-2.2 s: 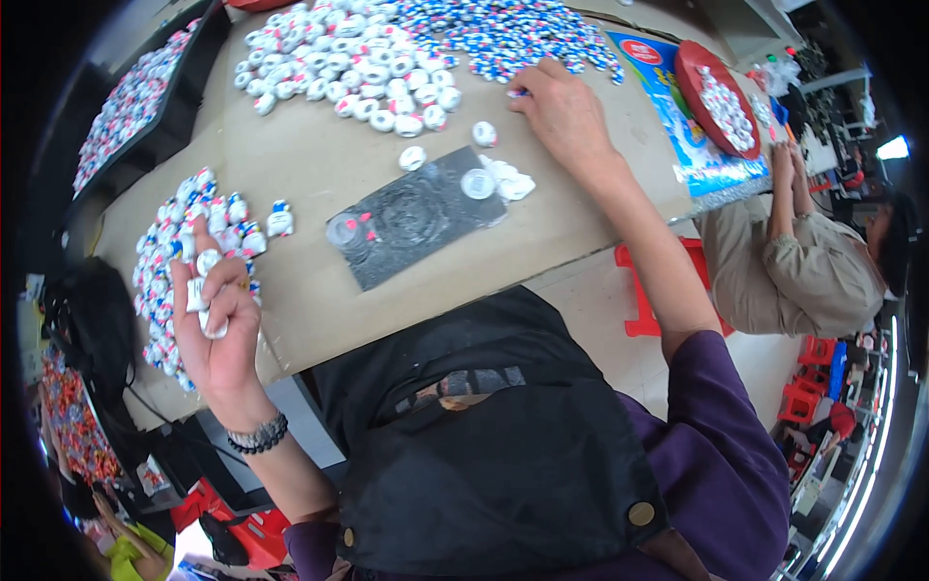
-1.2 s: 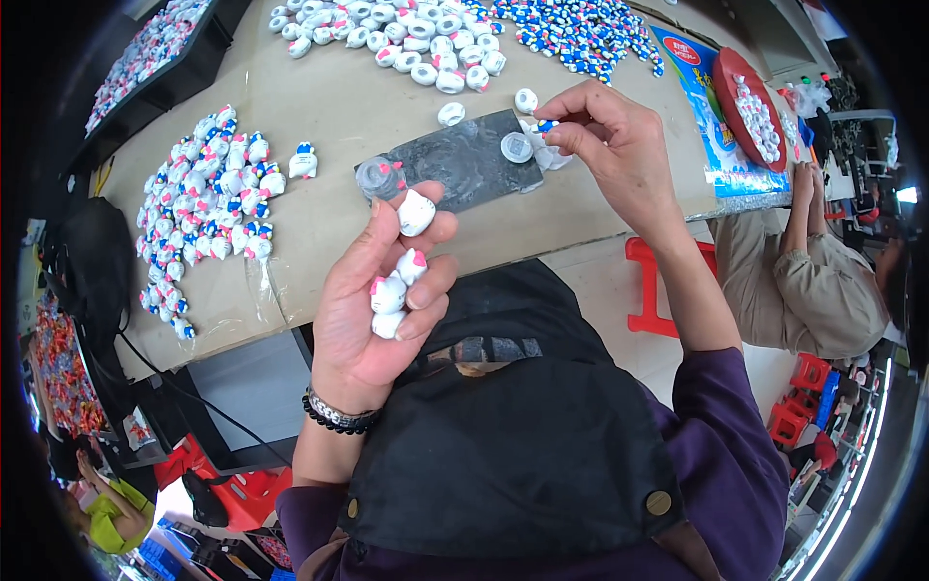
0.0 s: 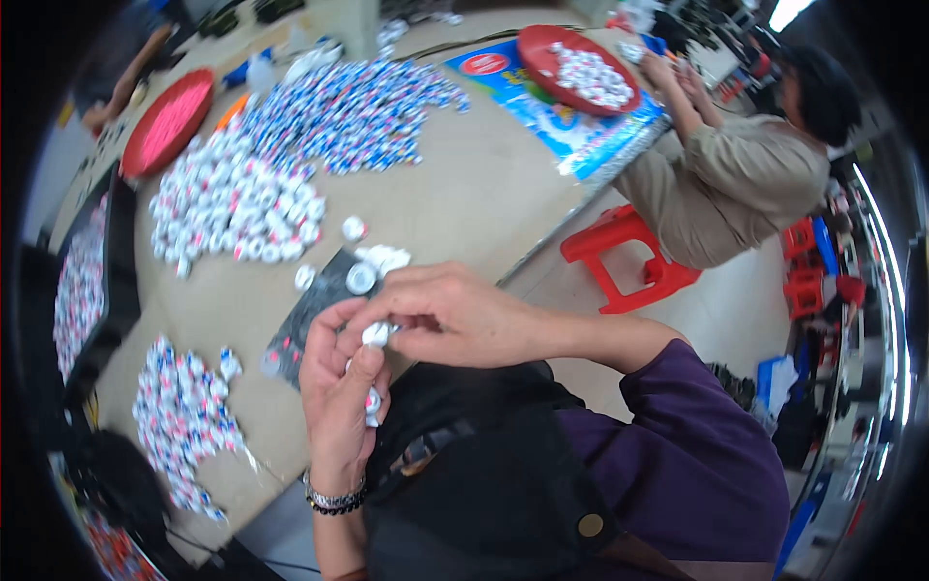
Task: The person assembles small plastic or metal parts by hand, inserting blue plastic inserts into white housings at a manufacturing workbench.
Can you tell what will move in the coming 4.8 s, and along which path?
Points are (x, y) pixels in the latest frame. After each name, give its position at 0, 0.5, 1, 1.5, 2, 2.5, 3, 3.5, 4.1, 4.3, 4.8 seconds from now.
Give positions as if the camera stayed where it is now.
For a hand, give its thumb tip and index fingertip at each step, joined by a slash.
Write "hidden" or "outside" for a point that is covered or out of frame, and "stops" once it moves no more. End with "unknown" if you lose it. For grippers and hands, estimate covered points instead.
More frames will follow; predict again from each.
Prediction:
white housing with pink bow: (377, 334) (613, 112) hidden hidden hidden hidden hidden hidden hidden hidden hidden
white housing with pink bow: hidden (421, 325) (385, 353) (384, 337) (346, 340) (341, 374) (343, 352) (340, 323) (346, 343) (293, 357) hidden
white housing with pink bow: (373, 399) (408, 346) (379, 384) (390, 378) (354, 388) (347, 418) (346, 403) (357, 376) (333, 384) (328, 387) (318, 395)
white housing with pink bow: (373, 418) (402, 370) (374, 411) (388, 414) (358, 423) (350, 447) (356, 433) (368, 399) hidden hidden hidden
blue plastic insert: hidden hidden hidden hidden (398, 225) (370, 268) (374, 254) (354, 302) (356, 339) (311, 343) hidden
left hand: (373, 338)/(363, 307) (408, 293)/(426, 281) (387, 357)/(388, 330) (365, 339)/(394, 323) (318, 345)/(349, 318) (334, 373)/(351, 348) (316, 355)/(345, 328) (332, 329)/(345, 310) (355, 350)/(342, 343) (299, 364)/(292, 351) (190, 390)/(177, 390)
right hand: (398, 338)/(356, 323) (621, 113)/(616, 103) (641, 86)/(644, 86) (628, 97)/(626, 88) (406, 222)/(395, 216) (387, 262)/(374, 257) (381, 248)/(370, 240) (362, 298)/(355, 290) (359, 338)/(349, 330) (344, 268)/(316, 236) (395, 152)/(382, 141)

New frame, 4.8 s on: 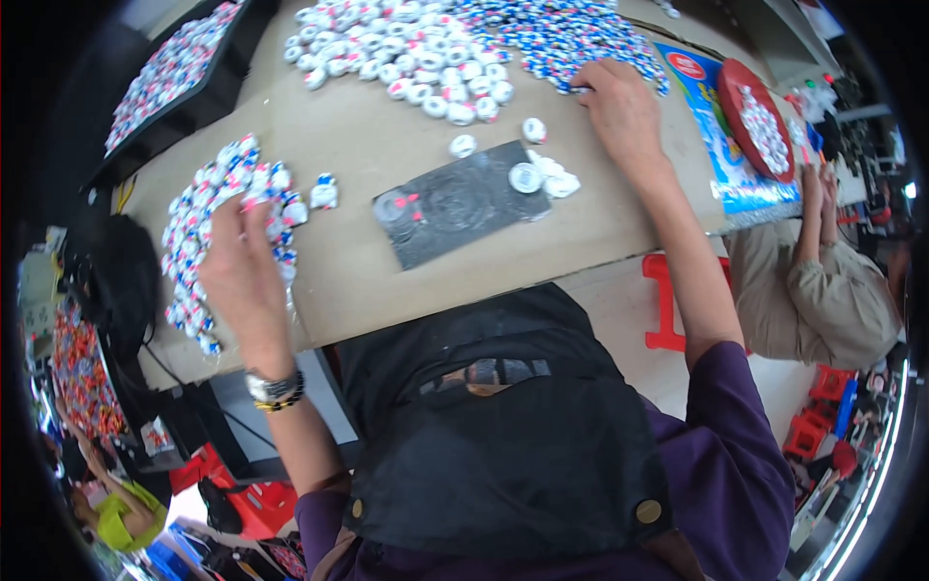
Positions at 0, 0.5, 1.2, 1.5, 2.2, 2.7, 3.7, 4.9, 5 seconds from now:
white housing with pink bow: (432, 268) (419, 271) hidden hidden (471, 225) (472, 220) (481, 205) (256, 200) hidden
white housing with pink bow: hidden (412, 306) (490, 310) (485, 306) (451, 300) (463, 290) (478, 284) hidden hidden
blue plastic insert: (579, 89) (589, 118) (522, 231) (522, 232) (530, 178) (549, 167) (522, 188) (266, 192) hidden
left hand: (259, 203)/(243, 197) (425, 208)/(449, 207) (514, 234)/(515, 215) (513, 236)/(504, 224) (440, 218)/(484, 211) (477, 219)/(489, 200) (454, 196)/(493, 189) (243, 201)/(259, 192) (221, 196)/(231, 193)
right hand: (586, 91)/(580, 75) (594, 119)/(581, 110) (535, 240)/(532, 217) (538, 225)/(530, 213) (554, 177)/(543, 172) (560, 166)/(554, 152) (535, 190)/(533, 176) (620, 119)/(621, 101) (620, 115)/(625, 101)

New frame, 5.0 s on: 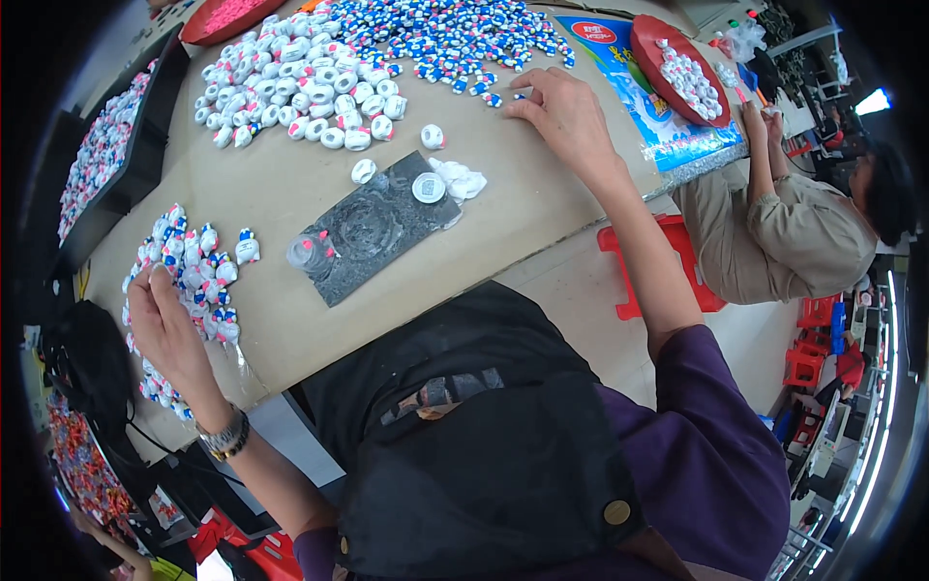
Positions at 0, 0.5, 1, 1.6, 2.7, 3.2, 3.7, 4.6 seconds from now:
pile of assembled white and blue toys: (186, 276) (186, 276) (186, 276) (186, 276) (186, 276) (186, 276) (171, 301) (180, 384)
white housing with pink bow: hidden (229, 306) (367, 270) (380, 239) (355, 241) (233, 308) (143, 399) (144, 382)
blue plastic insert: (518, 96) (454, 169) (431, 183) (439, 155) (377, 234) (245, 301) (145, 388) (146, 376)
left hand: (158, 273)/(167, 268) (203, 300)/(208, 246) (319, 261)/(358, 226) (356, 240)/(378, 201) (367, 251)/(352, 230) (235, 319)/(225, 296) (144, 403)/(138, 390) (134, 383)/(139, 372)
right hand: (522, 97)/(525, 82) (464, 174)/(454, 164) (443, 180)/(440, 172) (446, 159)/(443, 149) (385, 245)/(382, 226) (253, 310)/(233, 296) (218, 314)/(208, 220) (230, 442)/(181, 438)

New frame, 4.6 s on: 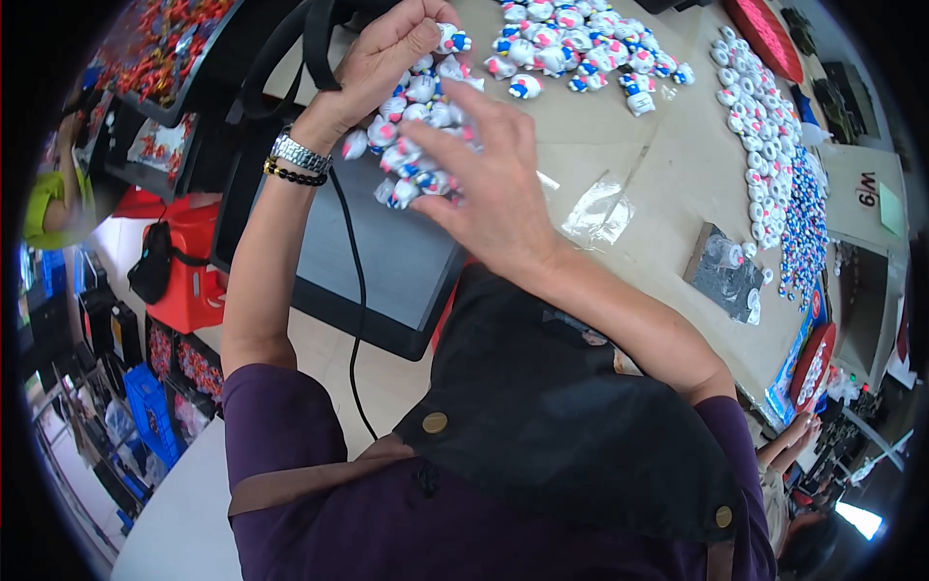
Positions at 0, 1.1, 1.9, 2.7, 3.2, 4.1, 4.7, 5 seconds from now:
pile of assembled white and blue toys: (457, 94) (555, 43) (401, 120) (381, 235) stops
white housing with pink bow: (446, 38) outside (488, 32) (459, 41) hidden hidden hidden hidden
blue plastic insert: (460, 41) outside (502, 35) (473, 48) hidden hidden hidden hidden
left hand: (443, 22)/(452, 26) outside (516, 11)/(502, 34) (458, 22)/(473, 41) outside/(406, 10) (636, 45)/(636, 20) (733, 174)/(742, 145) (723, 164)/(731, 146)
right hand: (431, 200)/(415, 130) (627, 31)/(643, 26) (413, 153)/(455, 88) (619, 19)/(616, 7) (475, 180)/(439, 175) (795, 310)/(800, 299) (770, 292)/(781, 290) (783, 299)/(786, 295)

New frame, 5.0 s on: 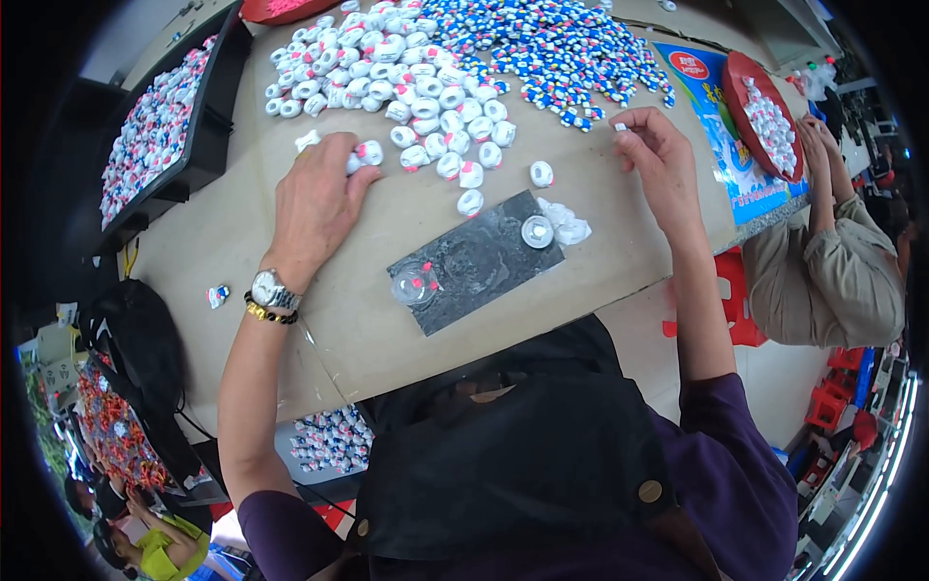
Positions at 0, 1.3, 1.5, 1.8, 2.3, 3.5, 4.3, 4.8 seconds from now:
white housing with pink bow: hidden (317, 264) (334, 304) (404, 348) (471, 311) (509, 298) (248, 293) (225, 288)
handful of white housings: (356, 155) (333, 315) (349, 358) (415, 397) (460, 368) hidden (237, 326) (429, 400)
blue plastic insert: (621, 128) (583, 163) (559, 198) (534, 228) (535, 227) (529, 300) (250, 283) (226, 276)
blue plastic insert: hidden hidden hidden hidden hidden hidden (587, 110) (573, 143)
left hand: (372, 169)/(353, 150) (297, 274)/(314, 232) (309, 315)/(338, 266) (378, 348)/(416, 330) (437, 305)/(487, 286) (533, 310)/(521, 283) (248, 295)/(231, 289) (410, 349)/(443, 314)
right hand: (617, 135)/(617, 125) (592, 170)/(582, 153) (570, 196)/(562, 182) (554, 229)/(545, 217) (559, 227)/(548, 221) (532, 309)/(541, 298) (594, 118)/(591, 103) (556, 227)/(553, 224)

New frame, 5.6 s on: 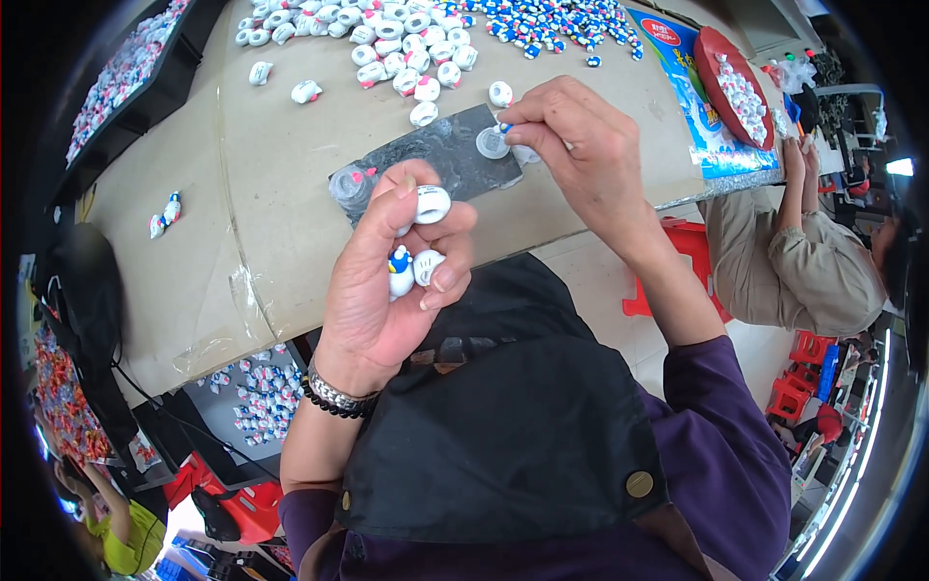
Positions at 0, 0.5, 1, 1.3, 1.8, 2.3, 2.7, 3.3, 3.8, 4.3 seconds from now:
white housing with pink bow: (430, 205) (443, 177) (454, 187) (449, 204) (194, 224) (210, 218) stops
handful of white housings: (414, 269) (427, 258) (415, 222) (406, 235) (178, 266) (163, 322) (352, 307) (419, 271) (456, 239) hidden
blue plastic insert: (504, 129) (506, 160) (482, 185) (472, 202) (209, 215) (223, 213) stops
blue plastic insert: (594, 61) (594, 61) (594, 61) (594, 61) (594, 61) (595, 77) (507, 135) (493, 141) (516, 130) (488, 175)
white housing with pink bow: hidden hidden hidden hidden hidden (147, 298) (355, 262) (430, 203) (466, 165) (466, 183)
left hand: (395, 183)/(433, 169) (410, 166)/(463, 159) (450, 192)/(463, 170) (455, 213)/(447, 195) (196, 224)/(197, 223) (127, 295)/(150, 234) (307, 262)/(364, 220) (401, 200)/(443, 185) (462, 164)/(469, 154) (475, 193)/(460, 173)
right hand: (516, 130)/(519, 117) (513, 165)/(516, 146) (494, 188)/(494, 177) (481, 205)/(484, 200) (602, 67)/(598, 47) (603, 75)/(590, 64) (526, 133)/(517, 123) (506, 136)/(504, 127) (528, 124)/(517, 125) (497, 176)/(495, 170)

